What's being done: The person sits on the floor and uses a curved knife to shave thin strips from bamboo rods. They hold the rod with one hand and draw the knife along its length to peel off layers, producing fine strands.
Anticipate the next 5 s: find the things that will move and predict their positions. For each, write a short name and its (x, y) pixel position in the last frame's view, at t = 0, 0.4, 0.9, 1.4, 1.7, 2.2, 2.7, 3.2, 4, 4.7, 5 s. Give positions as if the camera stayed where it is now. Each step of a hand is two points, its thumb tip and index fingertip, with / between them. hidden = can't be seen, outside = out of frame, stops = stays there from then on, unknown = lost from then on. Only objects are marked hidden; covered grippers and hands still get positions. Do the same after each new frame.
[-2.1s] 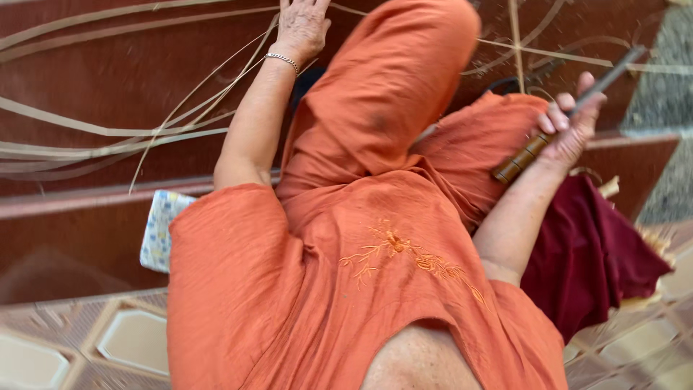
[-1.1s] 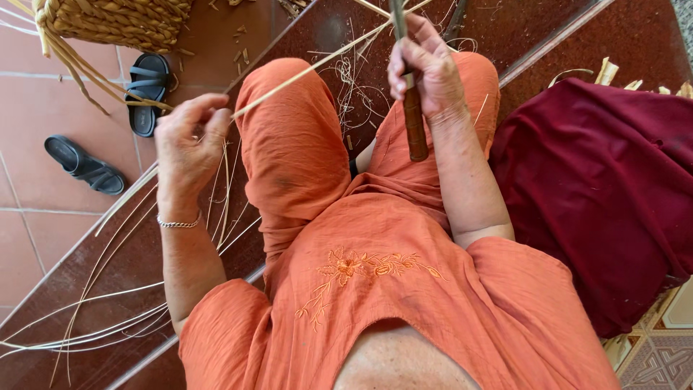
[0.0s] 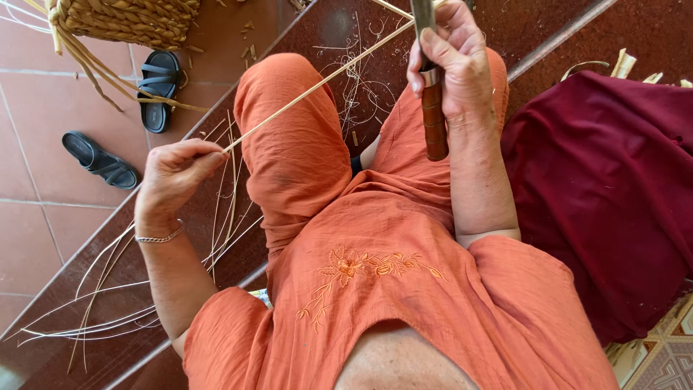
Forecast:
wooden-handled knife: (430, 69) (362, 91) (393, 83) (373, 86) (403, 77) (435, 64) (388, 82) (470, 72) (380, 90) (498, 81) (390, 97)
long bamboo strip: (292, 103) (299, 115) (319, 110) (311, 108) (309, 119) (261, 131) (305, 110) (273, 118) (320, 113) (276, 118) (318, 101)
left hand: (220, 156)/(223, 151) (290, 126)/(293, 118) (310, 125)/(314, 112) (306, 120)/(308, 110) (304, 128)/(306, 121) (253, 142)/(255, 134) (300, 122)/(301, 115) (270, 123)/(273, 116) (319, 116)/(321, 113) (275, 121)/(278, 120) (309, 104)/(311, 101)
right hand: (424, 32)/(426, 15) (356, 81)/(362, 65) (385, 61)/(386, 44) (368, 72)/(374, 61) (394, 56)/(400, 44) (428, 27)/(432, 19) (380, 68)/(384, 59) (494, 16)/(475, 5) (378, 90)/(373, 80) (524, 20)/outside (398, 83)/(385, 59)

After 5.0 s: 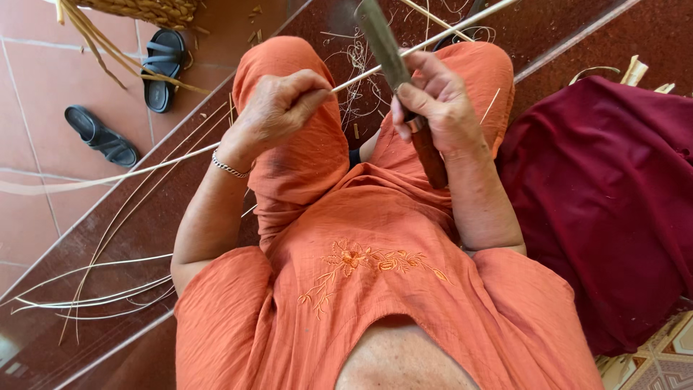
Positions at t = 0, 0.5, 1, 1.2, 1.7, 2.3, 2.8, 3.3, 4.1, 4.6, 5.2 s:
wooden-handled knife: (403, 93) (475, 84) (368, 102) (390, 96) (459, 81) (404, 88) (435, 84) (441, 86) (406, 122) (381, 115) (373, 119)
long bamboo strip: (330, 92) (293, 105) (343, 96) (334, 105) (290, 130) (304, 108) (314, 114) (278, 105) (199, 134) (196, 122) (192, 120)
left hand: (320, 95)/(322, 92) (294, 107)/(295, 101) (340, 102)/(340, 96) (332, 111)/(333, 107) (288, 135)/(289, 130) (300, 118)/(303, 109) (313, 119)/(314, 114) (278, 112)/(277, 105) (340, 91)/(338, 87) (341, 99)/(337, 97) (343, 98)/(338, 96)
right hand: (412, 80)/(401, 54) (504, 24)/(486, 9) (371, 95)/(366, 80) (394, 82)/(393, 72) (457, 46)/(458, 40) (406, 69)/(406, 62) (440, 53)/(441, 50) (450, 55)/(454, 13) (419, 107)/(393, 75) (401, 105)/(361, 87) (391, 115)/(350, 95)

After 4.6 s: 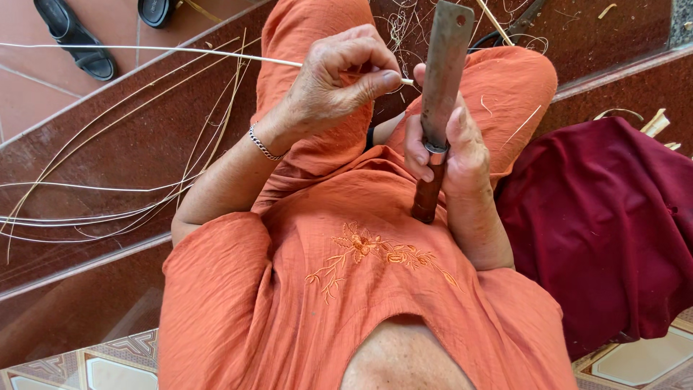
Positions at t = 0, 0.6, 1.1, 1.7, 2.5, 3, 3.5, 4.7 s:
wooden-handled knife: (439, 114) (431, 115) (430, 118) (425, 120) (426, 124) (425, 123) (426, 121) (442, 112)
long bamboo strip: (222, 53) (218, 49) (218, 47) (220, 62) (222, 79) (224, 72) (225, 70) (258, 96)
left hand: (398, 82)/(393, 77) (401, 81)/(396, 77) (401, 86)/(394, 84) (405, 91)/(393, 89) (408, 99)/(394, 95) (405, 99)/(392, 95) (406, 104)/(393, 97) (417, 96)/(411, 69)
right hand: (470, 111)/(423, 75) (458, 119)/(411, 80) (453, 119)/(410, 88) (448, 124)/(407, 92) (446, 131)/(407, 90) (451, 127)/(405, 95) (451, 122)/(409, 99) (473, 105)/(417, 86)

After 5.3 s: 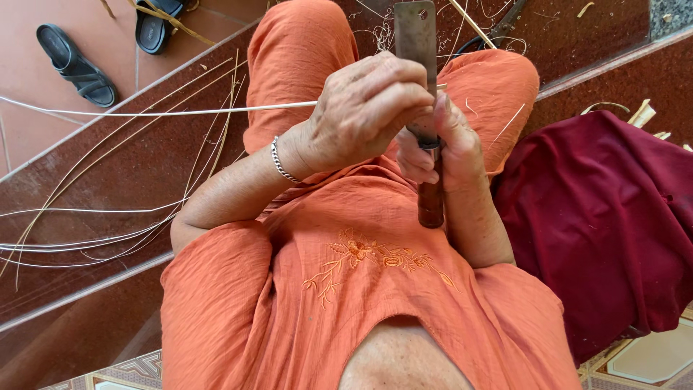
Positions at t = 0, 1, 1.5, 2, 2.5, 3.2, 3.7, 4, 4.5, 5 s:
wooden-handled knife: (423, 117) (562, 79) (405, 121) (443, 83) (515, 67) (417, 95) (449, 78) (435, 159) (366, 309) (551, 123)
long bamboo strip: (244, 108) (353, 37) (295, 54) (301, 56) (380, 29) (287, 50) (423, 41) (406, 158) (286, 276) (407, 133)
left hand: (428, 112)/(424, 96) (10, 52)/(82, 31) (485, 28)/(502, 4) (458, 22)/(443, 12) outside outside (412, 44)/(411, 36) (379, 145)/(393, 134) (257, 225)/(261, 207) (377, 111)/(369, 99)
right hand: (456, 94)/(406, 112) (615, 61)/(566, 18) (424, 52)/(394, 67) (472, 33)/(426, 56) (561, 28)/(504, 27) (455, 39)/(414, 62) (489, 69)/(425, 41) (480, 187)/(403, 166) (427, 312)/(361, 279) (584, 145)/(512, 128)

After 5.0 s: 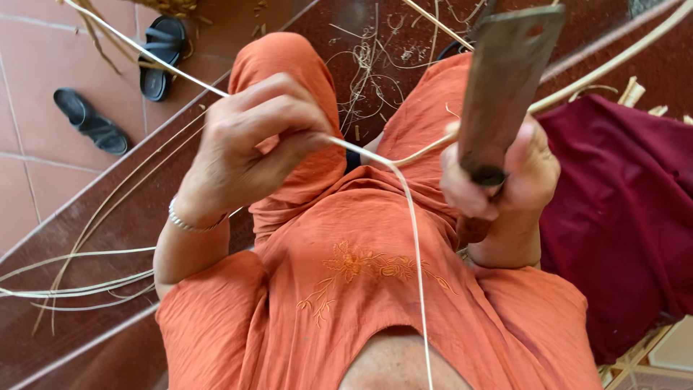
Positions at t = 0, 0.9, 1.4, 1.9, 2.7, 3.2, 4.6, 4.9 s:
wooden-handled knife: (500, 119) (475, 47) (476, 36) (359, 56) (366, 14) outside outside outside
long bamboo strip: (363, 152) (329, 83) (300, 56) (319, 42) (288, 37) (281, 24) outside outside
left hand: (330, 136)/(318, 128) (317, 88)/(312, 85) (294, 61)/(287, 59) (312, 51)/(304, 46) (273, 23)/(277, 44) (269, 5)/(265, 38) outside (325, 7)/outside
right hand: (537, 134)/(465, 129) outside/(463, 2) outside (381, 46)/(350, 35) outside outside outside outside

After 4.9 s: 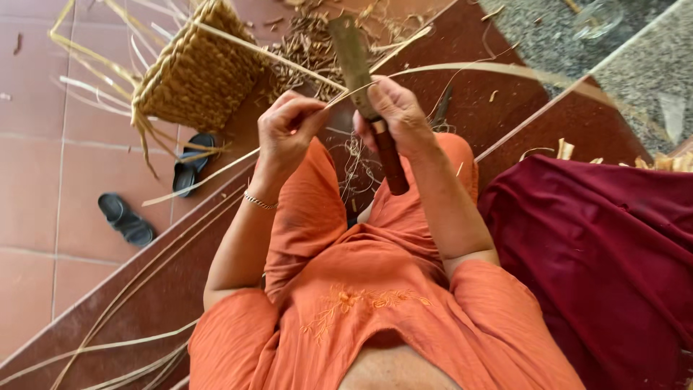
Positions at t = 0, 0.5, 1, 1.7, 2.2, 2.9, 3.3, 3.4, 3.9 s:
wooden-handled knife: (368, 106) (346, 170) (313, 350) (435, 134) (439, 107) (334, 141) (354, 131) (361, 126) (373, 114)
long bamboo strip: (334, 102) (340, 204) (294, 332) (329, 186) (330, 159) (318, 147) (313, 145) (313, 140) (315, 127)
left hand: (323, 114)/(323, 108) (330, 203)/(329, 196) (293, 312)/(285, 289) (306, 183)/(300, 175) (292, 158)/(289, 153) (312, 151)/(303, 148) (298, 139)/(306, 151) (293, 139)/(300, 150) (279, 126)/(280, 145)
right hand: (376, 88)/(358, 97) (383, 195)/(365, 194) (357, 281)/(327, 272) (452, 121)/(425, 141) (456, 67)/(436, 88) (345, 142)/(335, 146) (356, 108)/(343, 124) (361, 104)/(347, 119) (374, 86)/(362, 100)

